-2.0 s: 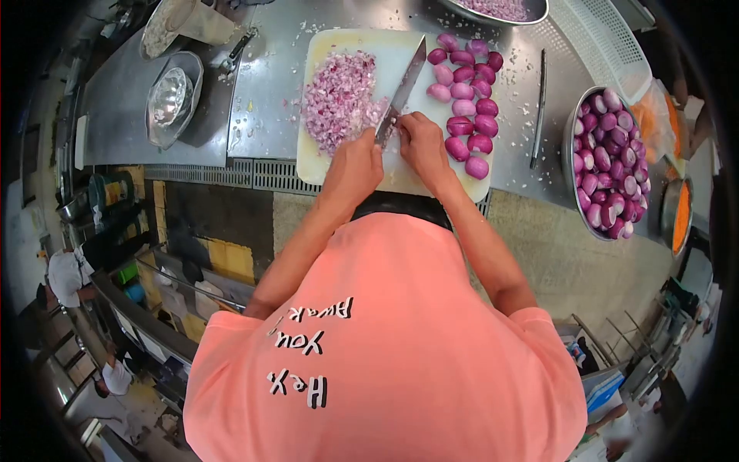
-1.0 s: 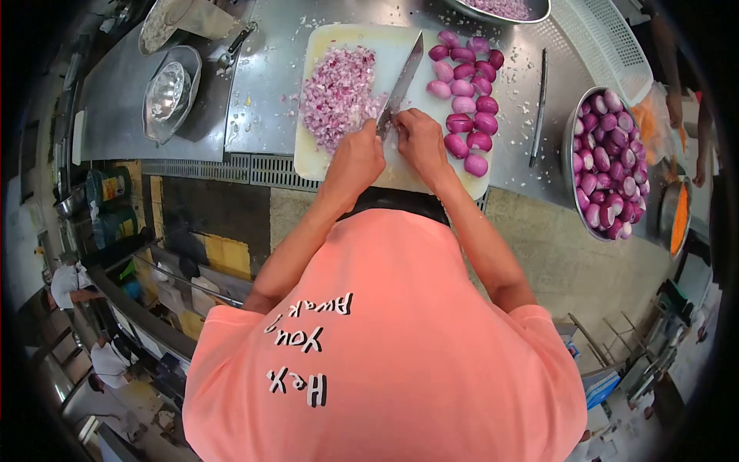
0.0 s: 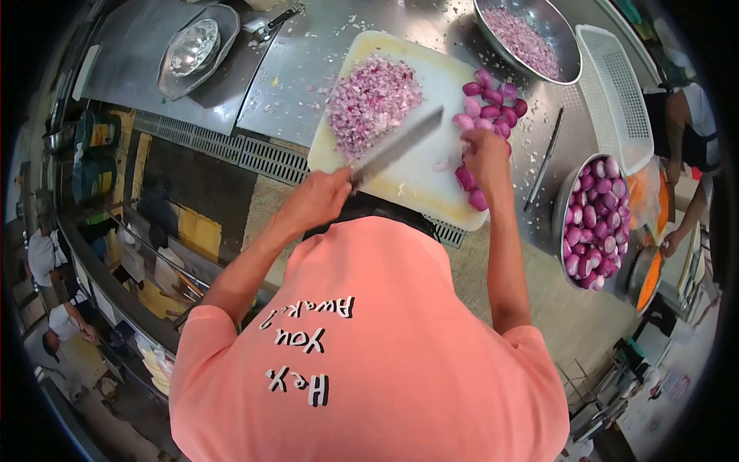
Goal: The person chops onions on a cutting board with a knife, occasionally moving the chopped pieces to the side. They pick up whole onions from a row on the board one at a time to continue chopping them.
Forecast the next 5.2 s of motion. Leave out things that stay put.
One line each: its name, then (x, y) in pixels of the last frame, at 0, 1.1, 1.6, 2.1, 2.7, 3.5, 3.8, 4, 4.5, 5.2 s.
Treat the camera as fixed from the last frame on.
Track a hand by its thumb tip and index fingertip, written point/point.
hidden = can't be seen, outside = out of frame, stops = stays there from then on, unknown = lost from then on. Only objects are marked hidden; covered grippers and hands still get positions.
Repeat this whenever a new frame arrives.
large kitchen knife: (396, 146) (429, 94) (435, 89) (431, 87) (431, 83) (412, 100) (411, 102) (417, 99) (423, 99) (428, 99)
pale pink onion half: (463, 121) (463, 121) (463, 121) (463, 121) (461, 121) (413, 124) (411, 123) (414, 122) (415, 122) (420, 124)
left hand: (345, 184)/(338, 180) (399, 135)/(388, 140) (407, 130)/(397, 136) (402, 131)/(392, 139) (402, 125)/(393, 131) (385, 145)/(376, 144) (382, 153)/(378, 157) (391, 143)/(384, 147) (395, 144)/(390, 145) (398, 146)/(390, 145)
right hand: (472, 147)/(466, 138) (423, 136)/(419, 134) (423, 140)/(418, 134) (451, 131)/(449, 127) (469, 126)/(469, 118) (426, 128)/(419, 119) (426, 128)/(419, 119) (425, 129)/(419, 120) (425, 128)/(423, 123) (430, 126)/(427, 121)

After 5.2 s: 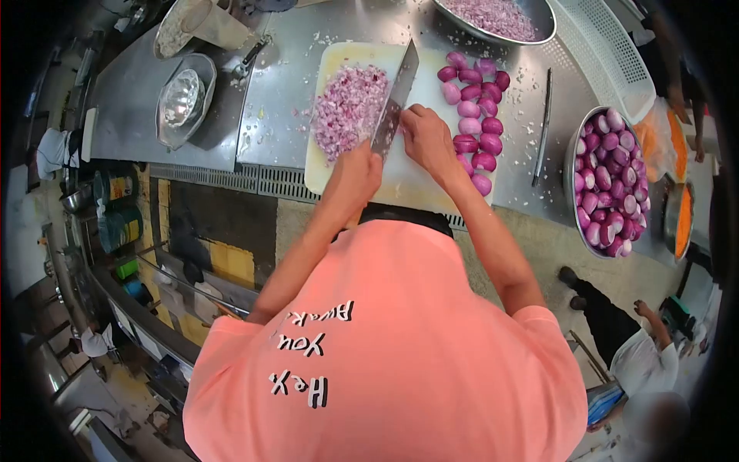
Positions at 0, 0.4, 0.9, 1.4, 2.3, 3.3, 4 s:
large kitchen knife: (396, 97) (406, 95) (399, 94) (404, 99) (399, 100) (412, 99) (413, 141)
left hand: (377, 150)/(372, 151) (385, 148)/(381, 153) (373, 148)/(369, 148) (381, 150)/(375, 149) (375, 154)/(369, 155) (390, 150)/(382, 152) (373, 182)/(365, 181)
right hand: (409, 123)/(405, 118) (410, 127)/(407, 121) (410, 122)/(406, 119) (412, 124)/(409, 121) (416, 126)/(411, 122) (417, 133)/(413, 128) (474, 103)/(473, 94)

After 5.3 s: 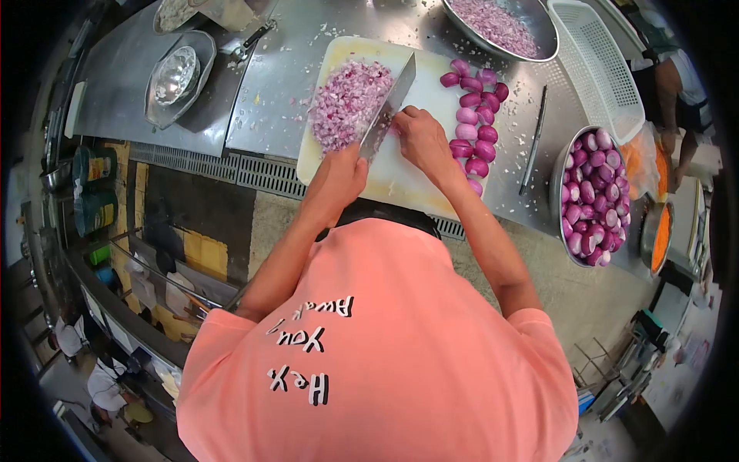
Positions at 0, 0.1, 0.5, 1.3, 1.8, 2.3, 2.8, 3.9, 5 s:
large kitchen knife: (388, 109) (388, 108) (397, 101) (407, 98) (402, 100) (404, 100) (410, 101) stops
left hand: (362, 160)/(360, 158) (363, 157)/(360, 155) (369, 150)/(365, 150) (382, 147)/(376, 148) (372, 150)/(367, 150) (373, 155)/(369, 151) (377, 157)/(374, 154) (377, 150)/(372, 146) (379, 149)/(370, 152)
right hand: (405, 127)/(398, 121) (403, 124)/(396, 117) (405, 129)/(400, 123) (410, 131)/(406, 127) (413, 135)/(409, 128) (409, 127)/(405, 122) (409, 128)/(405, 124) (408, 129)/(405, 124) (431, 126)/(428, 120)

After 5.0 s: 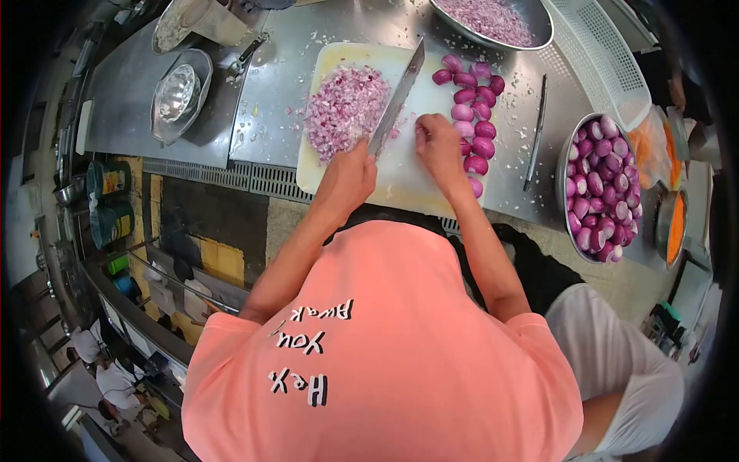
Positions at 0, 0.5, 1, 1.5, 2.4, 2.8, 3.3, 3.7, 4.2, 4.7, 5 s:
large kitchen knife: (396, 98) (379, 128) (376, 104) (383, 101) (398, 100) (399, 100) (406, 96) (400, 99) (403, 99) (391, 101) (398, 101)
dark purple onion half: (441, 76) (439, 76) (396, 125) (387, 130) (395, 130) stops
left hand: (370, 153)/(362, 157) (349, 181)/(341, 183) (354, 152)/(352, 150) (362, 149)/(357, 147) (378, 149)/(370, 149) (375, 153)/(369, 153) (380, 143)/(374, 142) (369, 151)/(364, 151) (376, 153)/(372, 151) (366, 153)/(360, 155) (371, 154)/(366, 156)
right hand: (423, 125)/(420, 120) (454, 79)/(445, 67) (404, 122)/(398, 118) (400, 128)/(391, 121) (403, 130)/(400, 126) stops

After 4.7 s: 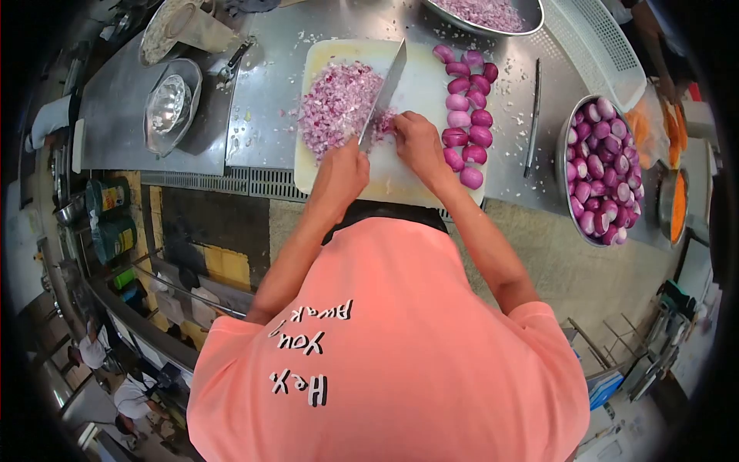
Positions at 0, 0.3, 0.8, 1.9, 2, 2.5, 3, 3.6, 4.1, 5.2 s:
large kitchen knife: (383, 96) (391, 96) (399, 95) (364, 115) (353, 108) (376, 103) (380, 106) (387, 101) (389, 106) (401, 120)
magenta onion half: (453, 159) (453, 159) (453, 159) (426, 155) (404, 146) (381, 131) (383, 131) (386, 131) (390, 133) (396, 136)
left hand: (363, 150)/(356, 152) (368, 151)/(363, 153) (376, 147)/(369, 149) (341, 166)/(338, 169) (331, 161)/(328, 163) (354, 161)/(347, 161) (363, 158)/(358, 161) (366, 156)/(358, 157) (370, 157)/(364, 157) (363, 171)/(360, 164)
right hand: (401, 128)/(397, 124) (400, 128)/(396, 122) (407, 129)/(404, 125) (433, 161)/(435, 150) (415, 150)/(413, 140) (395, 133)/(386, 127) (394, 134)/(389, 130) (397, 135)/(392, 130) (399, 135)/(395, 131) (402, 133)/(398, 129)

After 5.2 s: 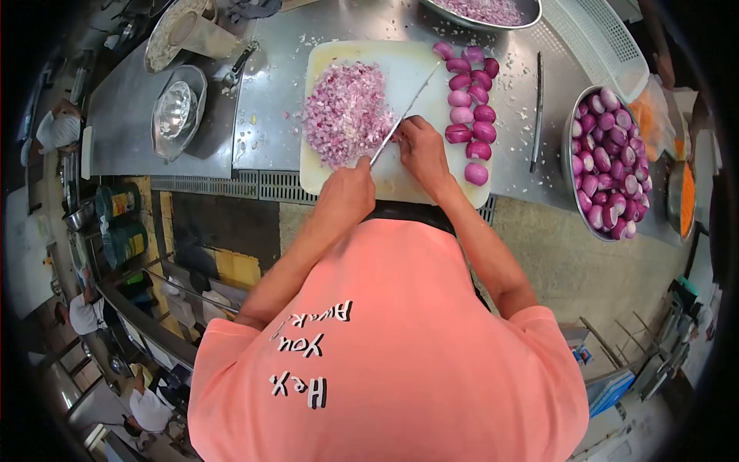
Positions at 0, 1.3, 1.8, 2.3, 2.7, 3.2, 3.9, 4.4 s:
large kitchen knife: (402, 118) (397, 103) (401, 98) (399, 100) (399, 101) (404, 101) (404, 143) (383, 162)
left hand: (366, 170)/(363, 162) (371, 155)/(366, 154) (373, 149)/(370, 144) (373, 155)/(368, 155) (377, 154)/(372, 152) (382, 153)/(377, 151) (365, 190)/(361, 188) (340, 202)/(335, 199)
right hand: (404, 131)/(400, 127) (404, 131)/(400, 128) (408, 130)/(403, 126) (403, 136)/(399, 131) (405, 134)/(401, 130) (409, 135)/(405, 131) (470, 126)/(469, 115) (461, 140)/(455, 123)

